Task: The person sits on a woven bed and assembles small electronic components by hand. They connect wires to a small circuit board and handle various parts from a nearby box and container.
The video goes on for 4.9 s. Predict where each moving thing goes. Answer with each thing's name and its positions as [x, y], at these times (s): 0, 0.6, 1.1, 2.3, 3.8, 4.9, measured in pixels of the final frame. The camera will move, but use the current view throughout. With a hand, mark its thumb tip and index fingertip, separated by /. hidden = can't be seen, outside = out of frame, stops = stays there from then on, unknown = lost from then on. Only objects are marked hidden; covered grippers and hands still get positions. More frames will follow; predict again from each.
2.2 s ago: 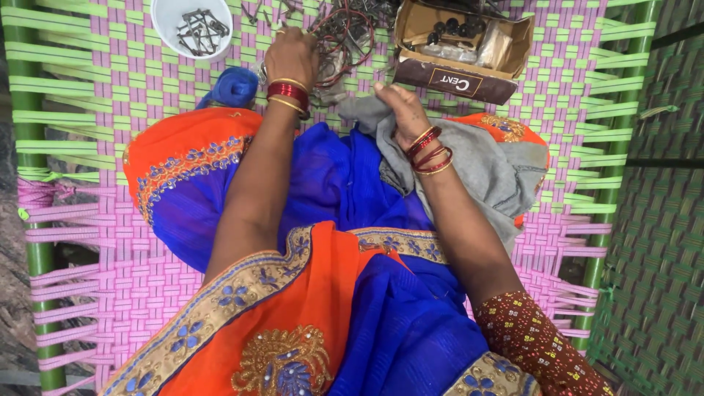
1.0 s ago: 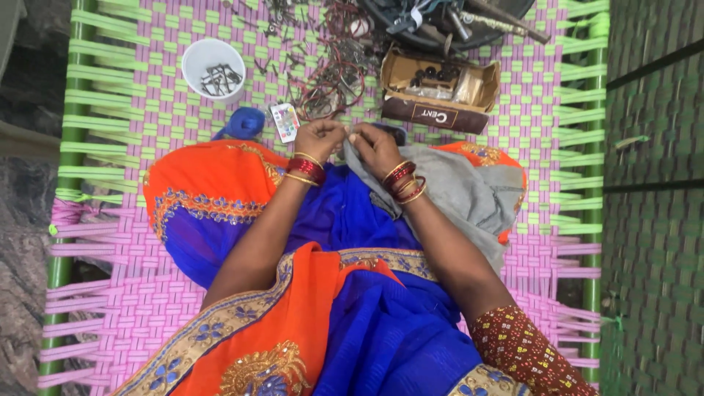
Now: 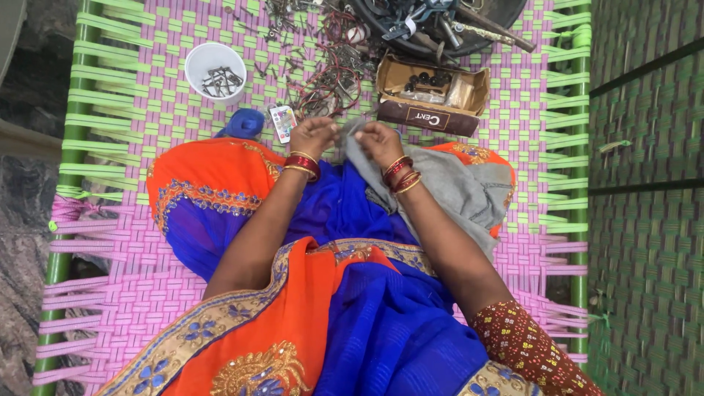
small metal screw: [340, 129] [353, 129] [355, 134] hidden hidden hidden
left hand: [334, 126]/[330, 121] [345, 128]/[339, 115] [354, 146]/[350, 115] [284, 101]/[283, 104] [346, 136]/[353, 146] [347, 136]/[336, 129]
right hand: [359, 134]/[360, 130] [359, 132]/[361, 134] [361, 138]/[360, 134] [379, 129]/[380, 127] [367, 123]/[357, 128] [357, 132]/[349, 134]

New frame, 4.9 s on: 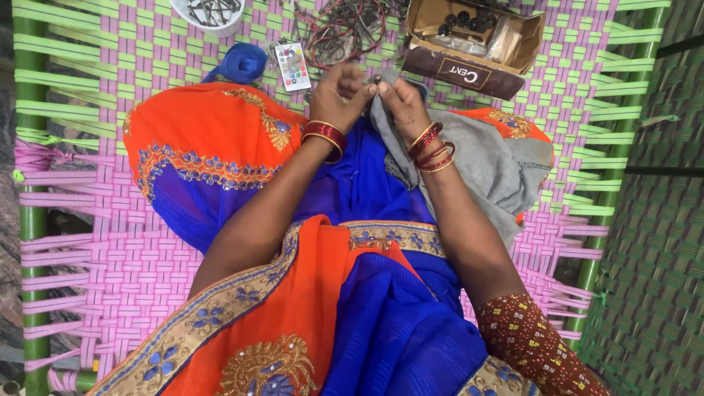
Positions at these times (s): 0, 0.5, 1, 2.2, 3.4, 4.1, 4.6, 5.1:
left hand: [370, 89]/[358, 79] [365, 85]/[364, 80] [370, 27]/[360, 29] [362, 101]/[358, 66] [373, 91]/[355, 67] [369, 92]/[375, 75] [368, 84]/[367, 77] unknown
right hand: [383, 85]/[373, 87] [372, 94]/[367, 98] [375, 95]/[371, 95] [371, 88]/[376, 88] [399, 82]/[397, 68] [384, 90]/[389, 98] [376, 92]/[378, 98] [381, 87]/[388, 100]

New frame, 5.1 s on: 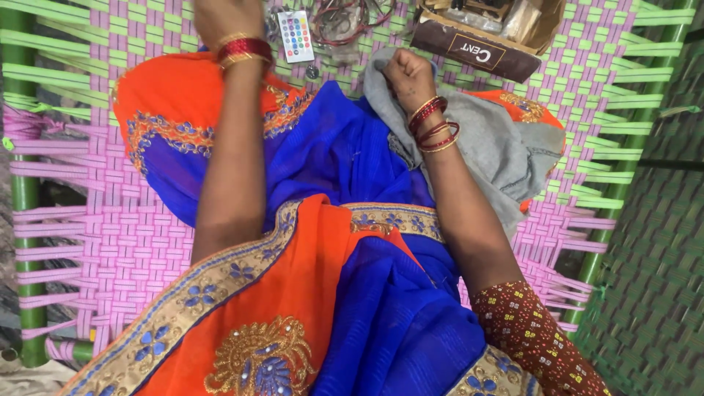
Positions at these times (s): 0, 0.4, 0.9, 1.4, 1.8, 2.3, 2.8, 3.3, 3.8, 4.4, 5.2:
small remote with coloured buttons and black back: [296, 36] [303, 32] [359, 51] [366, 67] [363, 75] [367, 74] [370, 63] [374, 65] [365, 24] [373, 31] [384, 49]
right hand: [384, 60]/[392, 74] [384, 60]/[389, 72] [375, 63]/[378, 46] [384, 58]/[388, 47] [382, 65]/[385, 53] [384, 60]/[386, 54] [390, 57]/[389, 55] [388, 62]/[387, 48] [401, 50]/[396, 41] [381, 58]/[387, 32] [402, 43]/[397, 54]

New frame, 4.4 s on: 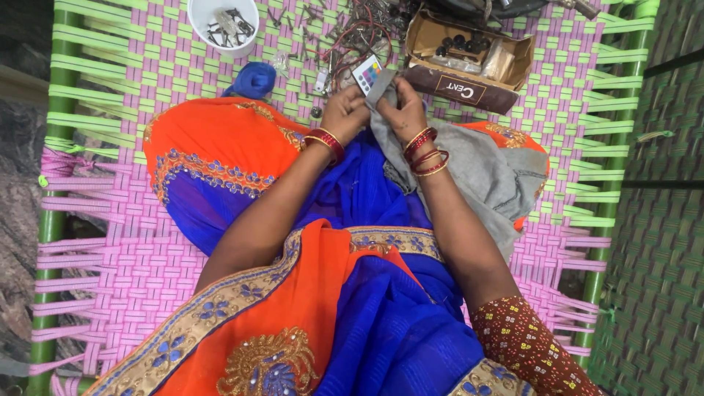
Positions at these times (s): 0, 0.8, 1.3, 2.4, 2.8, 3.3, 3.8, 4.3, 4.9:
small remote with coloured buttons and black back: [371, 78] [382, 93] [355, 90] hidden hidden [234, 27] stops
left hand: [368, 106]/[375, 94] [374, 107]/[375, 94] [352, 78]/[359, 81] [342, 75]/[364, 69] [233, 11]/[228, 18] [287, 50]/[289, 51] [301, 54]/[302, 51] [313, 60]/[313, 61] [313, 57]/[307, 59]
right hand: [379, 100]/[383, 78] [398, 86]/[394, 95] [368, 111]/[371, 96] [360, 103]/[361, 73] [382, 94]/[375, 88] [374, 95]/[370, 85] [368, 106]/[363, 95] [365, 109]/[362, 99] [366, 108]/[364, 103]

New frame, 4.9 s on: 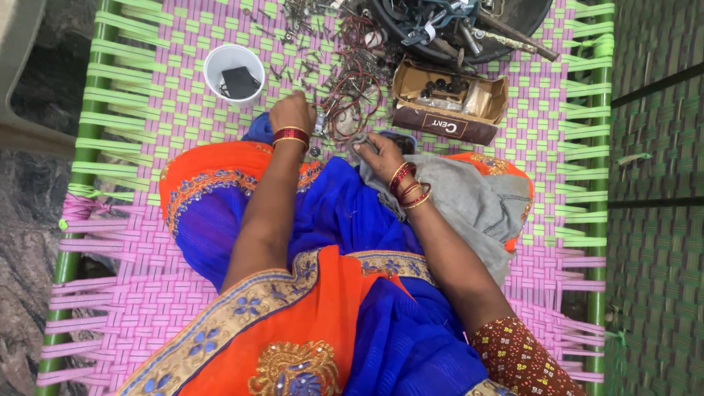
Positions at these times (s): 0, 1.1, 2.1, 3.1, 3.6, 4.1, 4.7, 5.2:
small metal screw: hidden hidden [354, 138] [367, 147] [362, 139] [363, 133] [360, 132] [357, 138]
left hand: [307, 105]/[301, 107] [316, 121]/[318, 119] [354, 138]/[353, 144] [357, 144]/[360, 148] [354, 137]/[359, 145] [359, 137]/[358, 126] [352, 135]/[357, 125] [352, 140]/[355, 134]
right hand: [356, 148]/[354, 144] [366, 138]/[364, 133] [359, 136]/[361, 133] [378, 131]/[372, 130] [375, 134]/[369, 132] [372, 136]/[360, 141] [381, 130]/[368, 136] [363, 139]/[353, 141]

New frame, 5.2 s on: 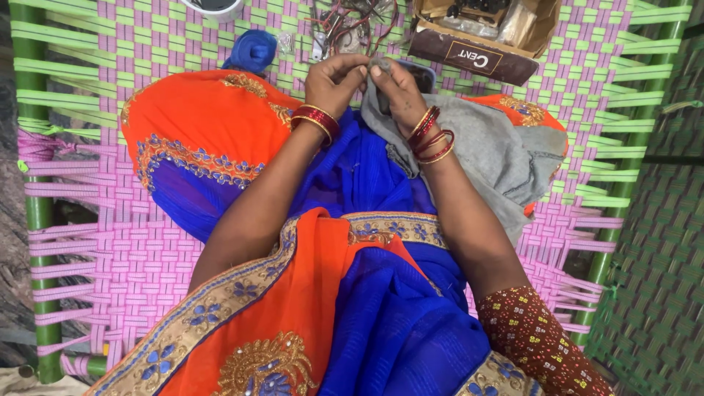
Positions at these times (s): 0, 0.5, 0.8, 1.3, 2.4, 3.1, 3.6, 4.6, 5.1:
left hand: [363, 70]/[367, 61] outside [308, 22]/[309, 18] [328, 38]/[325, 30] [345, 62]/[341, 65] [355, 62]/[352, 75] [351, 55]/[353, 46] outside/[262, 6] unknown
right hand: [376, 69]/[364, 70] [377, 63]/[369, 64] [377, 61]/[369, 64] [369, 71]/[362, 70] [362, 77]/[362, 67] [366, 69]/[361, 91] [403, 53]/[389, 59] [370, 71]/[380, 88] [367, 68]/[371, 82]

